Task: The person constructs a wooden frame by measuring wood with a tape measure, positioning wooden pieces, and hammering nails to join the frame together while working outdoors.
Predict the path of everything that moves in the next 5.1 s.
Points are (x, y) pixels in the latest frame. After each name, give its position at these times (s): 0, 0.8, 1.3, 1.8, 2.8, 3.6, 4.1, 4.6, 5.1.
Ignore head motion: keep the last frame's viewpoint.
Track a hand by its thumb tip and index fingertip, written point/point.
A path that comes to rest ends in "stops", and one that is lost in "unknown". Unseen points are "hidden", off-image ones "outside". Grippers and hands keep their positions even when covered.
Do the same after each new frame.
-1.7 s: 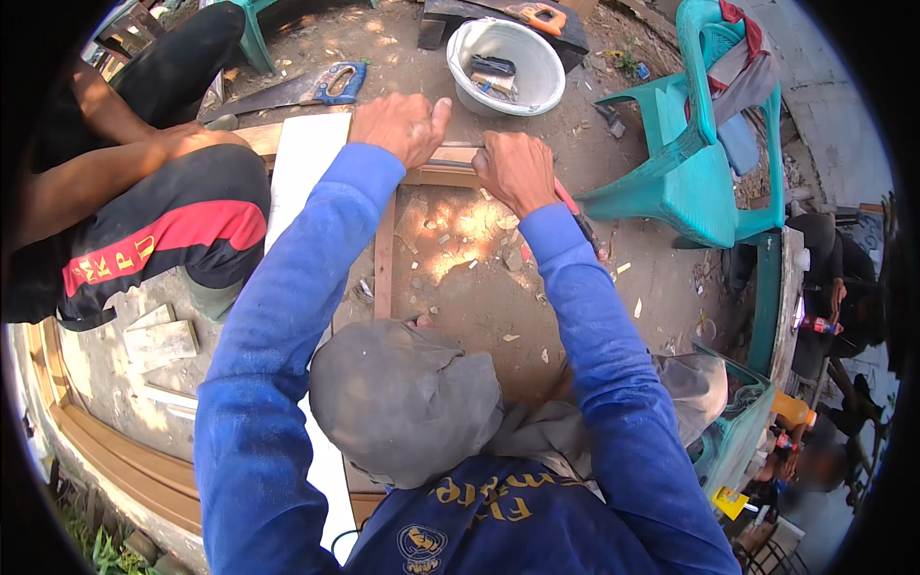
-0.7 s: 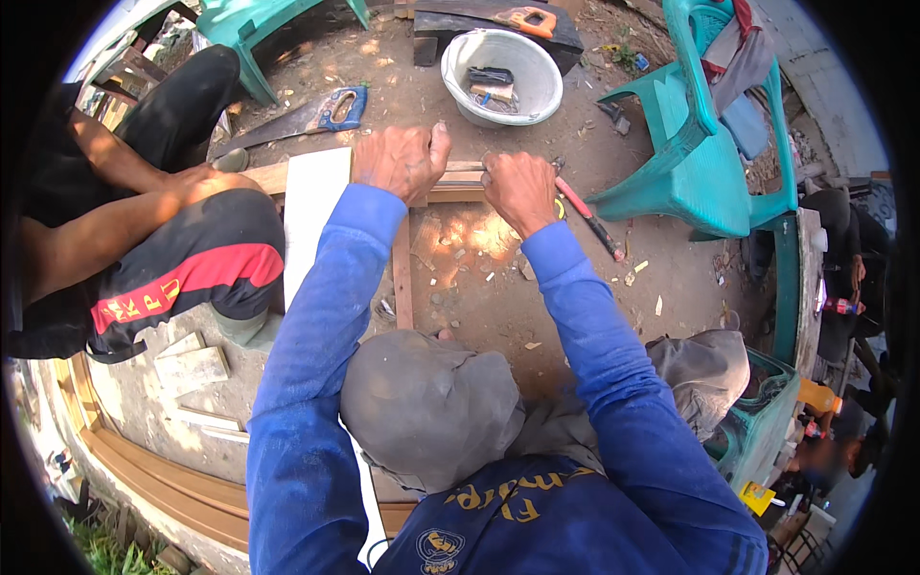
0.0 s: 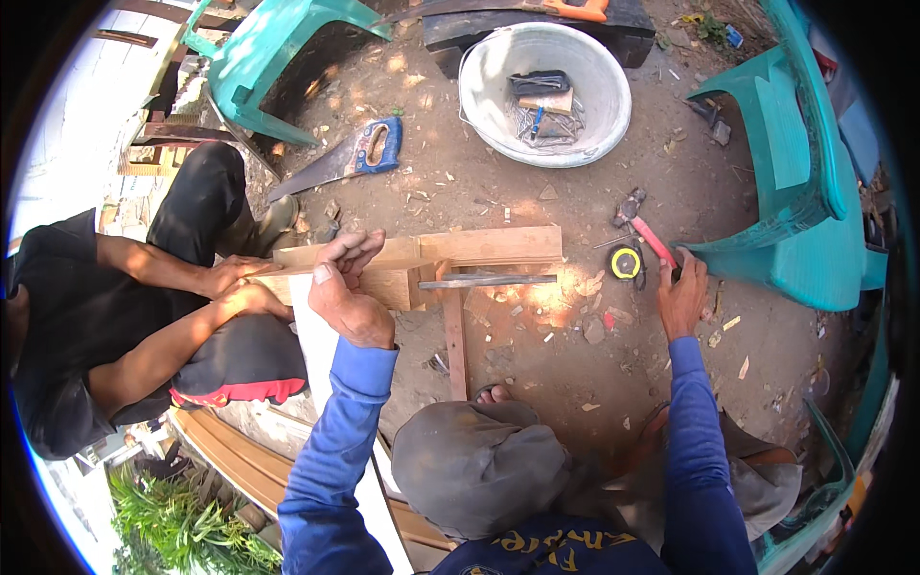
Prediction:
red-handled hammer: (655, 244) (662, 278) (662, 278) (657, 293) (641, 332) (649, 360) (754, 385) (614, 275) (592, 290)
thin metal rod: (489, 280) (474, 277) (471, 283) (474, 264) (491, 263) (480, 249) (487, 255) (515, 245) (486, 282)
left hand: (312, 267)/(354, 234) (429, 217)/(422, 229) (431, 220)/(414, 232) (328, 233)/(365, 213) (517, 271)/(483, 265) (511, 265)/(478, 261) (524, 265)/(486, 265) (531, 263)/(501, 256) (458, 390)/(438, 332)
right hand: (664, 260)/(677, 249) (485, 256)/(535, 254) (479, 264)/(528, 256) (628, 196)/(624, 183) (638, 355)/(616, 363) (630, 378)/(611, 399) (712, 379)/(678, 394) (606, 309)/(618, 305) (625, 271)/(642, 231)

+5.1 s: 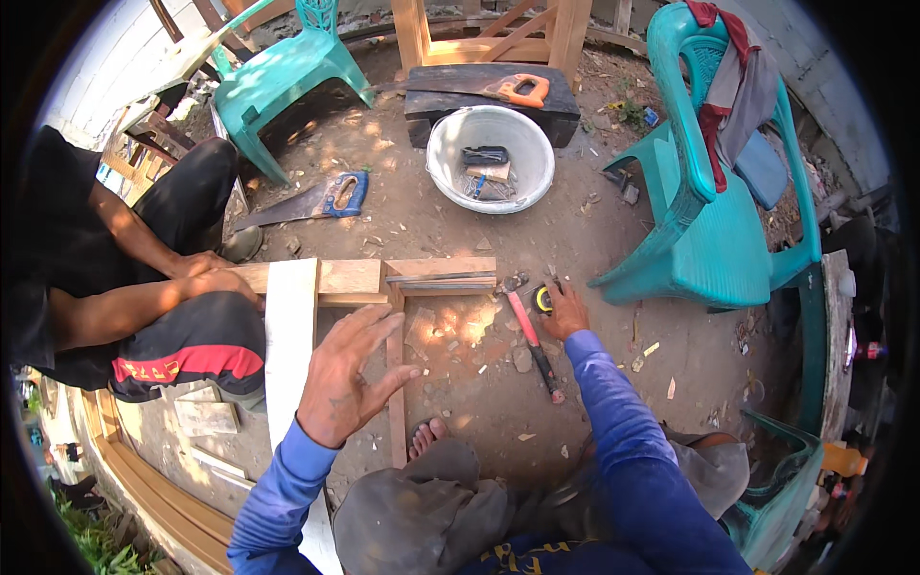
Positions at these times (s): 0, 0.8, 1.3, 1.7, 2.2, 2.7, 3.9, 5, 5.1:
yellow and black tape measure: (543, 299) (458, 406) (463, 386) (515, 367) (554, 353) hidden (516, 362) stops
narrow whitish wooden strip: (227, 477) (227, 477) (227, 477) (227, 477) (255, 484) (259, 482) (407, 413) (407, 310) (408, 310)
left hand: (404, 378)/(392, 315) (343, 349)/(304, 311) (448, 353)/(470, 339) (340, 423)/(369, 388) (273, 488)/(271, 496) (278, 484)/(279, 494) (344, 453)/(355, 410) (341, 312)/(348, 304) (341, 310)/(346, 303)
right hand: (544, 314)/(558, 278) (465, 420)/(442, 387) (469, 396)/(440, 342) (506, 360)/(503, 357) (555, 365)/(548, 347) (549, 363)/(530, 341) (515, 384)/(498, 337) (523, 308)/(505, 284) (524, 305)/(509, 279)

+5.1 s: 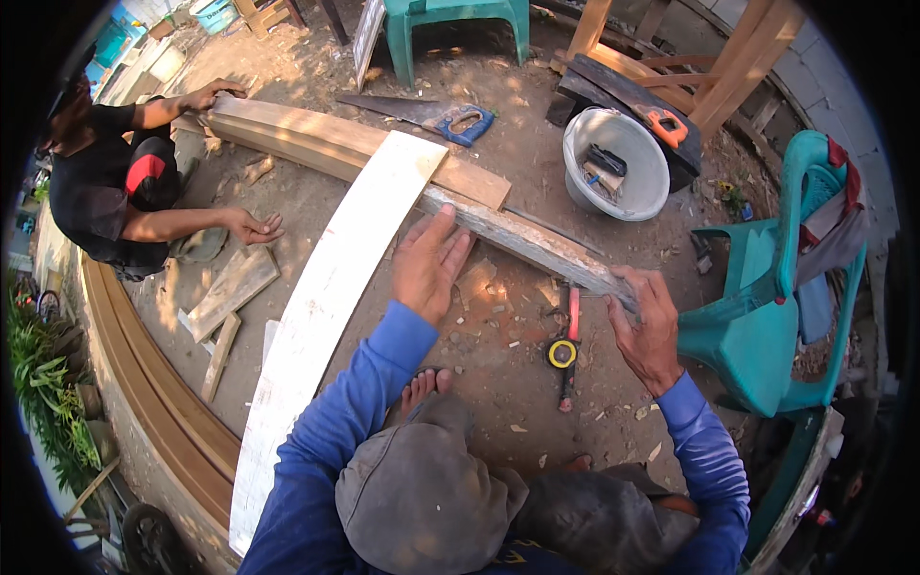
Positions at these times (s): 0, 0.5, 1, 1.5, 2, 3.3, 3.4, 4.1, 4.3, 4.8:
narrow whitish wooden strip: (525, 244) (532, 245) (523, 239) (521, 261) (513, 253) (532, 245) (526, 251) (473, 215) (488, 211) (477, 210)
left hand: (444, 213)/(448, 211) (451, 210)/(448, 215) (445, 208)/(425, 212) (455, 230)/(459, 228) (464, 222)/(468, 222) (481, 218)/(468, 220) (474, 227)/(465, 224) (453, 211)/(428, 200) (457, 202)/(436, 198) (448, 202)/(430, 201)
right hand: (615, 300)/(619, 269) (618, 301)/(625, 274) (603, 293)/(608, 268) (590, 327)/(597, 308) (611, 304)/(611, 301) (635, 289)/(640, 319) (627, 301)/(627, 325) (563, 272)/(578, 251) (577, 274)/(605, 262) (568, 279)/(597, 267)

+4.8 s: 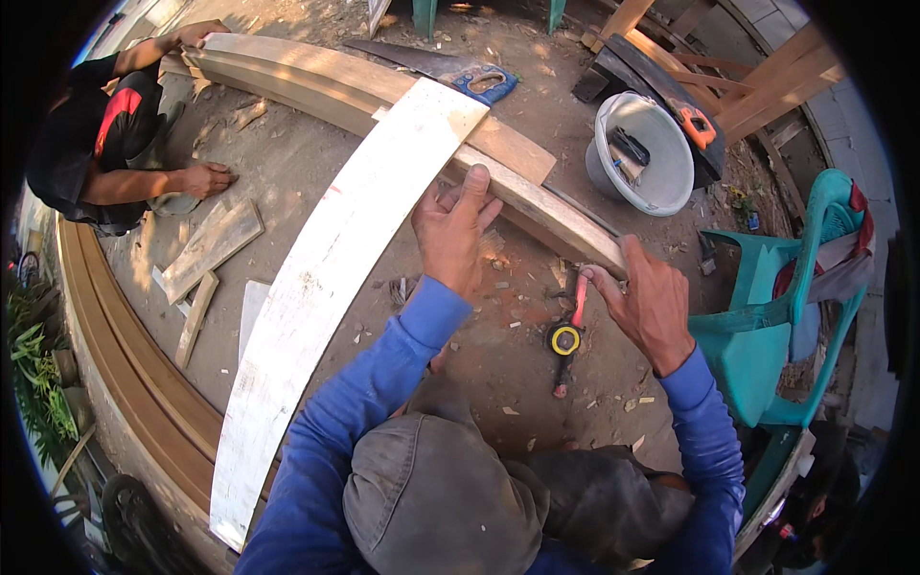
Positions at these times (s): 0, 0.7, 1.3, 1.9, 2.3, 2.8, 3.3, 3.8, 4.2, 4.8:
yellow and black tape measure: (565, 339) (565, 339) (562, 344) (564, 381) (600, 392) (619, 400) (752, 343) (725, 332) (727, 334) (734, 332)
narrow whitish wooden strip: (510, 184) (525, 196) (523, 200) (515, 197) (515, 197) (515, 197) (517, 197) (503, 193) (501, 192) (498, 188)
left hand: (480, 170)/(452, 165) (499, 185)/(458, 177) (472, 186)/(471, 181) (548, 342)/(547, 353) (540, 326)/(530, 324) (573, 385)/(574, 376) (522, 211)/(539, 159) (487, 201)/(515, 165) (487, 196)/(513, 164) (479, 196)/(512, 165)
right hand: (596, 273)/(628, 266) (615, 319)/(629, 322) (545, 359)/(564, 329) (541, 401)/(560, 348) (586, 363)/(571, 339) (584, 404)/(586, 355) (736, 320)/(737, 321) (701, 314)/(706, 319) stops

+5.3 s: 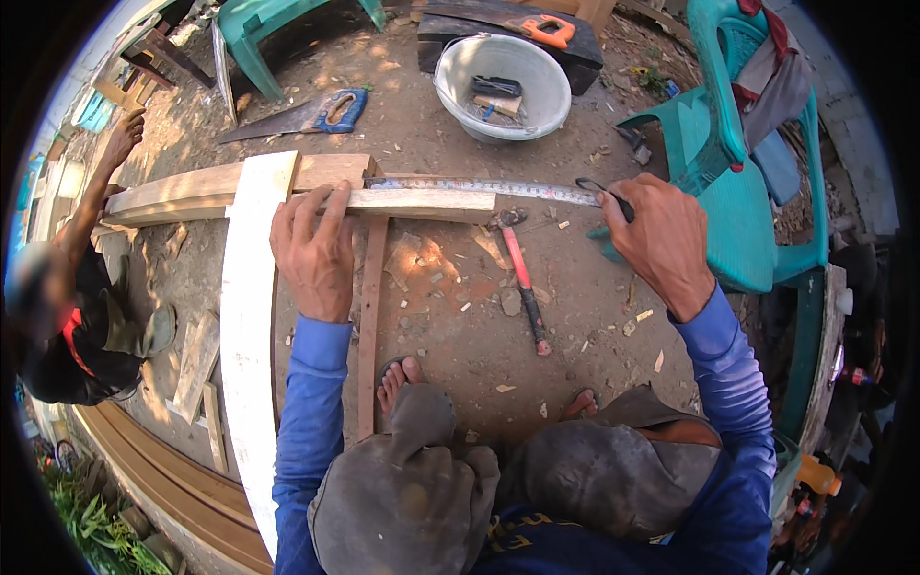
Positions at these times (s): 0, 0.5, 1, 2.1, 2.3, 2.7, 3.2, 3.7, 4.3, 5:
red-handled hammer: (523, 276) (523, 276) (523, 276) (527, 273) (533, 278) (440, 340) (290, 278) (267, 339) (158, 269) (150, 370)
yellow and black tape measure: (618, 206) (617, 206) (632, 215) (603, 312) (599, 325) stops
narrow whitish wooden strip: (367, 201) (367, 202) (368, 200) (382, 189) (381, 186) (392, 175) (395, 165) (395, 170) (422, 159) (333, 147)
left hand: (344, 221)/(344, 182) (343, 220)/(348, 182) (347, 224)/(342, 185) (339, 201)/(361, 197) (343, 202)/(368, 198) (372, 201)/(391, 198) (384, 197)/(435, 181) (371, 200)/(428, 178) (404, 188)/(438, 179) (402, 191)/(439, 170)
right hand: (611, 199)/(626, 200) (611, 200)/(624, 200) (615, 203)/(620, 210) (545, 303)/(560, 285) (568, 305)/(584, 288) (598, 371)/(601, 336) (451, 268)/(454, 239) (429, 317)/(438, 285) (233, 203)/(216, 164) (189, 327)/(171, 292)

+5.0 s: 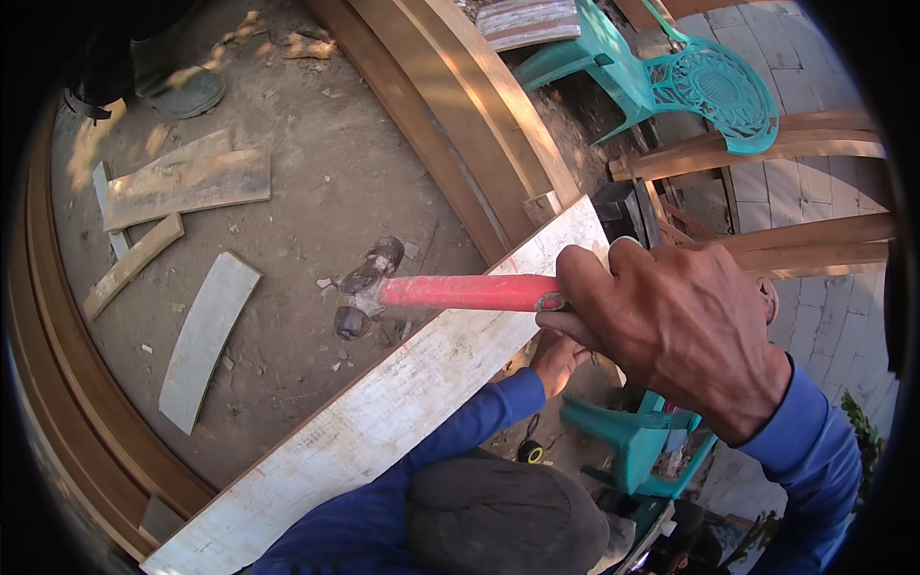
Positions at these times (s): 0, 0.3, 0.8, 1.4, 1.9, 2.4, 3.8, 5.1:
red-handled hammer: (482, 293) (540, 260) (713, 353) (532, 421) stops
narrow whitish wooden strip: (546, 211) (593, 305) (571, 295) (546, 341) (546, 341) (529, 344) (605, 327) (607, 326)
left hand: (584, 317)/(584, 312) (589, 313)/(587, 310) (581, 314)/(570, 327) (552, 349)/(576, 320) (433, 280)/(415, 248) (447, 262)/(435, 242) (464, 202)/(469, 184) (491, 232)/(496, 210)
right hand: (557, 315)/(616, 293) (617, 272)/(660, 262) (704, 397)/(712, 384) (531, 439)/(539, 430) (497, 394)/(512, 373) (526, 391)/(514, 375) (596, 373)/(619, 364) (591, 373)/(610, 371)

